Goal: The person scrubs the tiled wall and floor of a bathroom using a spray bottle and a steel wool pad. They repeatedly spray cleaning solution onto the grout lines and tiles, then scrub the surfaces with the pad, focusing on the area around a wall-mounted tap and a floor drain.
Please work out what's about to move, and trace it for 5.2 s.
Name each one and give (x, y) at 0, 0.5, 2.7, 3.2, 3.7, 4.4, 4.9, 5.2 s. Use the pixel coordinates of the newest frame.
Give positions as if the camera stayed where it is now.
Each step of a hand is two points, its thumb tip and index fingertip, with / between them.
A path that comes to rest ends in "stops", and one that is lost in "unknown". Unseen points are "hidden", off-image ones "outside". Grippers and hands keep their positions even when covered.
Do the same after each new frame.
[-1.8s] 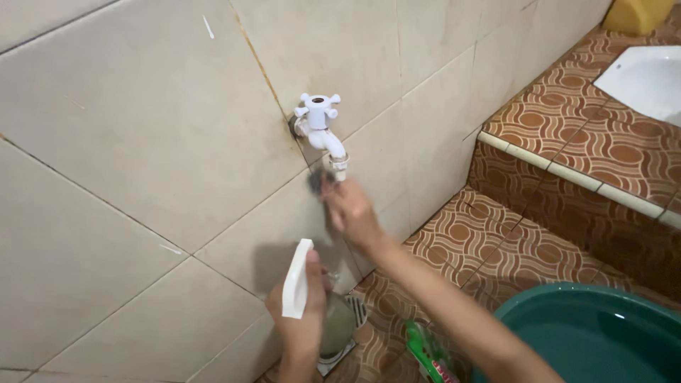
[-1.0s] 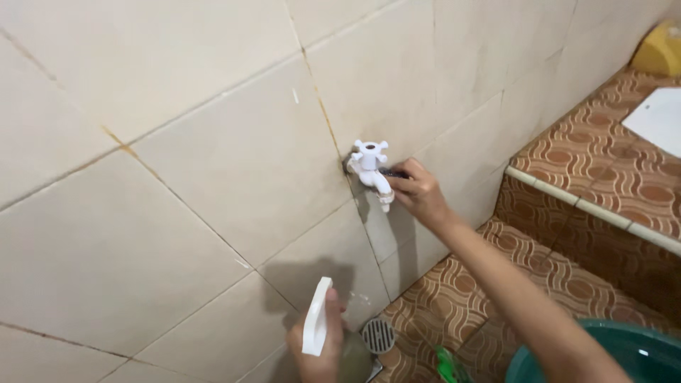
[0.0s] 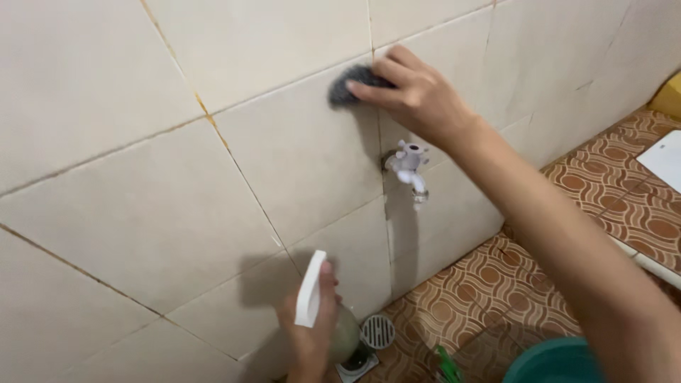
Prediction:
green spray bottle with white trigger: (325, 311) (298, 346) outside outside outside outside outside outside
steel wool pad: (354, 85) (371, 131) (310, 244) (317, 208) (284, 271) (226, 276) (179, 286) (225, 358)
left hand: (326, 267)/(335, 281) (296, 298)/(306, 307) outside outside outside outside outside outside
right hand: (390, 99)/(365, 91) (362, 158)/(381, 128) (319, 270)/(309, 249) (320, 247)/(313, 223) (287, 281)/(274, 279) (245, 294)/(224, 292) (198, 299)/(170, 303) (251, 335)/(214, 359)

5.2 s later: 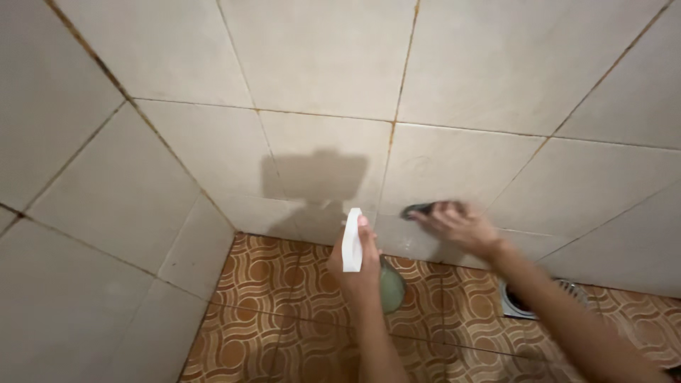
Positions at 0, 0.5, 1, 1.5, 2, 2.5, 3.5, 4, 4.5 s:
green spray bottle with white trigger: (368, 264) (366, 266) (367, 270) (444, 237) (454, 264) (451, 270) (545, 280) (569, 263) (545, 264)
steel wool pad: (421, 211) (366, 197) (456, 166) (599, 301) (664, 304) (660, 314) outside outside outside
left hand: (363, 222)/(368, 226) (359, 225)/(358, 228) (370, 231)/(371, 234) (462, 209)/(451, 222) (475, 235)/(458, 251) (472, 245)/(455, 257) (577, 262)/(558, 269) (613, 241)/(582, 256) (580, 234)/(556, 256)
right hand: (455, 208)/(413, 205) (395, 198)/(364, 185) (470, 178)/(453, 165) (645, 329)/(579, 305) (676, 355)/(651, 297) outside/(651, 308) outside outside outside

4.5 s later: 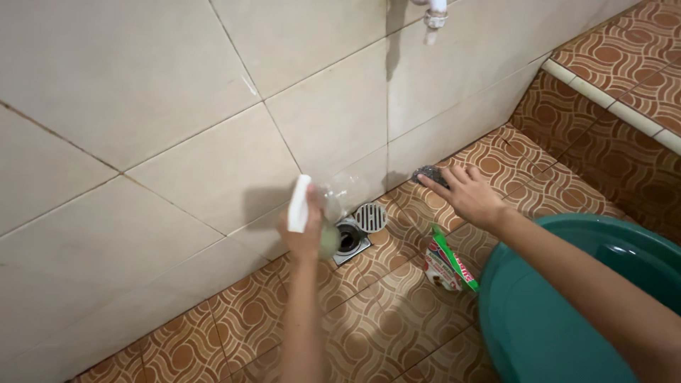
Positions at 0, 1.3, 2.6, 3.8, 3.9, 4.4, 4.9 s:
green spray bottle with white trigger: (314, 221) (320, 185) (256, 236) (289, 257) (297, 258) (303, 252) (324, 241)
steel wool pad: (430, 177) (417, 134) (355, 53) (350, 180) (358, 178) (370, 170) (387, 175)
left hand: (316, 186)/(322, 208) (333, 153)/(333, 166) (268, 201)/(272, 221) (294, 226)/(300, 237) (300, 228)/(308, 242) (308, 225)/(312, 236) (329, 214)/(331, 226)
right hand: (458, 193)/(420, 174) (422, 148)/(430, 119) (346, 85)/(346, 74) (348, 190)/(357, 180) (352, 186)/(360, 174) (370, 176)/(383, 167) (387, 180)/(396, 173)

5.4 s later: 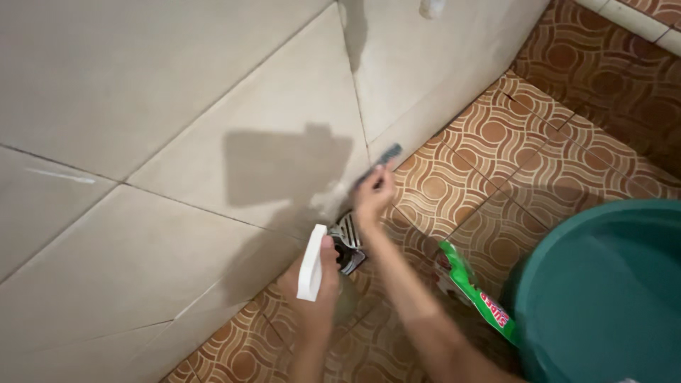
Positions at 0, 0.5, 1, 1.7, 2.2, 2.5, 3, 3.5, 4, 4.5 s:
green spray bottle with white trigger: (323, 281) (327, 281) (327, 282) (291, 329) (287, 375) (291, 382) (294, 375) (273, 367) (285, 370) outside
steel wool pad: (381, 163) (394, 165) (409, 143) (322, 203) (367, 203) (357, 244) (360, 204) (376, 184) (383, 183) (356, 216)
round slotted metal drain cover: (352, 229) (352, 229) (352, 229) (352, 229) (352, 229) (346, 274) (352, 275) stops
left hand: (327, 242)/(331, 250) (330, 243)/(332, 253) (328, 244)/(329, 252) (285, 292)/(295, 296) (277, 334)/(291, 341) (282, 340)/(296, 352) (287, 336)/(299, 351) (268, 335)/(279, 344) (279, 329)/(287, 338) (267, 344)/(275, 349)
right hand: (379, 168)/(380, 163) (389, 167)/(386, 164) (404, 147)/(412, 137) (328, 211)/(338, 193) (370, 219)/(371, 211) (370, 249)/(357, 237) (359, 206)/(362, 206) (373, 189)/(374, 189) (364, 196)/(365, 197) (352, 217)/(352, 216)

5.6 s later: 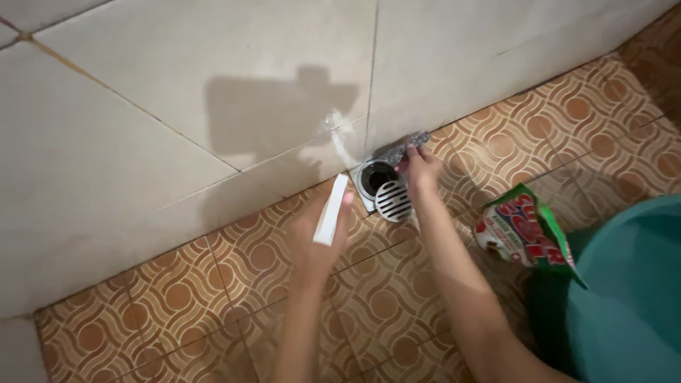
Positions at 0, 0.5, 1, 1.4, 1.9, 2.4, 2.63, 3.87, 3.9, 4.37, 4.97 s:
green spray bottle with white trigger: (331, 217) (335, 201) (335, 206) (336, 210) (306, 237) (307, 229) (308, 221) (302, 226) (304, 225) (306, 223) (304, 218)
steel wool pad: (406, 147) (435, 166) (438, 179) (434, 177) (425, 132) (434, 126) (350, 170) (359, 163) (373, 154) (352, 156) (335, 144)
left hand: (348, 197)/(341, 194) (351, 181)/(341, 196) (350, 184)/(340, 190) (353, 192)/(343, 194) (312, 213)/(313, 218) (310, 206)/(313, 212) (313, 200)/(312, 206) (306, 204)/(309, 211) (306, 204)/(308, 211) (311, 202)/(309, 209) (310, 200)/(308, 201)
right hand: (412, 147)/(410, 146) (439, 164)/(434, 163) (444, 176)/(446, 170) (438, 174)/(442, 166) (421, 133)/(423, 129) (427, 128)/(427, 129) (369, 159)/(372, 160) (369, 161)/(366, 166) (384, 154)/(380, 159) (360, 160)/(365, 151) (332, 159)/(332, 150)

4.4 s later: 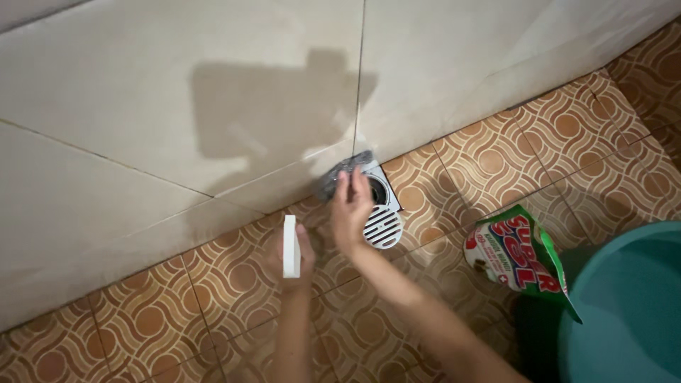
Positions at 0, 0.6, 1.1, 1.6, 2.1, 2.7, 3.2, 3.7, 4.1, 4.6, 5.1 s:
green spray bottle with white trigger: (294, 248) (292, 243) (292, 244) (297, 244) (300, 241) (301, 241) (303, 239) (300, 244) (301, 244) (292, 265) (199, 334)
steel wool pad: (345, 172) (326, 161) (325, 164) (378, 136) (423, 135) (403, 151) (446, 132) (478, 115) (359, 179) (368, 169) (361, 171)
left hand: (299, 225)/(297, 231) (298, 223)/(296, 223) (298, 222)/(297, 224) (301, 221)/(301, 226) (302, 218)/(302, 228) (305, 218)/(305, 224) (307, 218)/(305, 223) (305, 220)/(305, 230) (305, 220)/(306, 224) (297, 246)/(297, 244) (200, 312)/(202, 310)
right hand: (353, 176)/(358, 167) (323, 178)/(323, 167) (340, 172)/(348, 152) (377, 147)/(396, 134) (422, 141)/(420, 137) (414, 150)/(409, 149) (435, 130)/(437, 129) (488, 107)/(477, 112) (399, 155)/(397, 155) (365, 164)/(366, 164) (361, 167)/(358, 173)

